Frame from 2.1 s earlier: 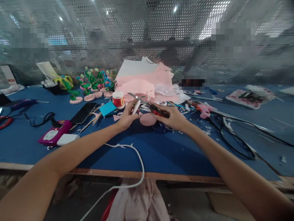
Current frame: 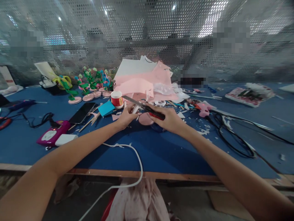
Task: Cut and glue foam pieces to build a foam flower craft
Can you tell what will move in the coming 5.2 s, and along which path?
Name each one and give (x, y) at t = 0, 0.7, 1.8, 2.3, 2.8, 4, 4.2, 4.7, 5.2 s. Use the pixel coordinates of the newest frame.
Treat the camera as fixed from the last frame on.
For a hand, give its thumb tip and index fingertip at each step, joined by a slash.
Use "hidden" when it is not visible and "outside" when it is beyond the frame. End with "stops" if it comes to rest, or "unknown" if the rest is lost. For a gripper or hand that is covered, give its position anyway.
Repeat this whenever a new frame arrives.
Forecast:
left hand: (140, 116)/(141, 105) (141, 116)/(139, 100) (137, 113)/(137, 97) (142, 118)/(138, 97) (142, 116)/(140, 100) (140, 118)/(139, 99) (139, 117)/(140, 101) (138, 116)/(139, 103) (141, 118)/(139, 100)

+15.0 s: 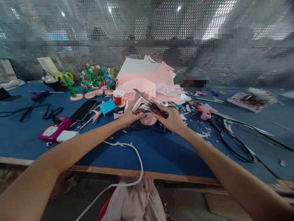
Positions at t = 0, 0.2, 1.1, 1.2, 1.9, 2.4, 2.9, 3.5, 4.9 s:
red and black utility knife: (152, 105) (152, 105) (151, 107) (151, 107) (149, 108) (148, 110) (149, 108) (144, 112) (150, 107)
left hand: (145, 116)/(141, 96) (146, 116)/(142, 97) (138, 114)/(143, 102) (138, 114)/(144, 103) (137, 112)/(141, 103) (138, 111)/(141, 101) (135, 112)/(141, 102) (138, 109)/(140, 100) (140, 114)/(142, 102)
right hand: (154, 114)/(151, 103) (154, 115)/(151, 103) (152, 116)/(149, 106) (152, 116)/(149, 106) (152, 117)/(148, 106) (151, 119)/(147, 108) (153, 117)/(149, 107) (150, 121)/(144, 111) (153, 117)/(150, 105)

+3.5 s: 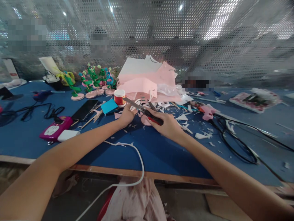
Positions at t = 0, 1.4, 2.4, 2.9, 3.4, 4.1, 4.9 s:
red and black utility knife: (145, 112) (151, 107) (149, 108) (148, 109) (151, 107) (150, 107) (148, 108)
left hand: (139, 109)/(141, 100) (141, 114)/(143, 102) (140, 114)/(142, 101) (141, 113)/(140, 99) (142, 115)/(141, 98) (140, 111)/(143, 99) (141, 110)/(143, 100)
right hand: (151, 121)/(145, 111) (154, 117)/(151, 105) (153, 117)/(149, 106) (152, 118)/(147, 106) (154, 116)/(151, 105) (154, 115)/(150, 105) (153, 117)/(148, 107)

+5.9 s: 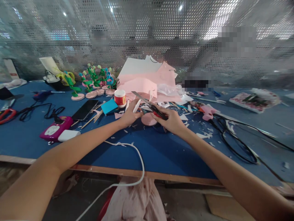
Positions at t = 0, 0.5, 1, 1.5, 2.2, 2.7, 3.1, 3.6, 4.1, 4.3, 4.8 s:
red and black utility knife: (152, 107) (152, 107) (151, 107) (150, 108) (148, 109) (149, 108) (149, 109) (157, 100) (165, 102) stops
pale foam disc with dark rim: (137, 106) (137, 107) (137, 107) (138, 109) (135, 107) (136, 108) (138, 108) (138, 107) (141, 107) (144, 108) (145, 106)
left hand: (144, 113)/(143, 100) (143, 114)/(143, 101) (142, 114)/(143, 102) (143, 117)/(146, 106) (142, 113)/(142, 103) (144, 113)/(145, 101) (143, 114)/(145, 104) (146, 110)/(141, 101) (146, 111)/(142, 99) (146, 113)/(142, 95) (150, 119)/(144, 95)
right hand: (153, 116)/(152, 105) (154, 117)/(151, 104) (154, 117)/(151, 105) (151, 117)/(148, 108) (152, 118)/(148, 107) (153, 117)/(149, 108) (153, 118)/(148, 107) (156, 112)/(155, 100) (158, 109)/(155, 106) (156, 109)/(155, 108) (157, 109)/(157, 111)

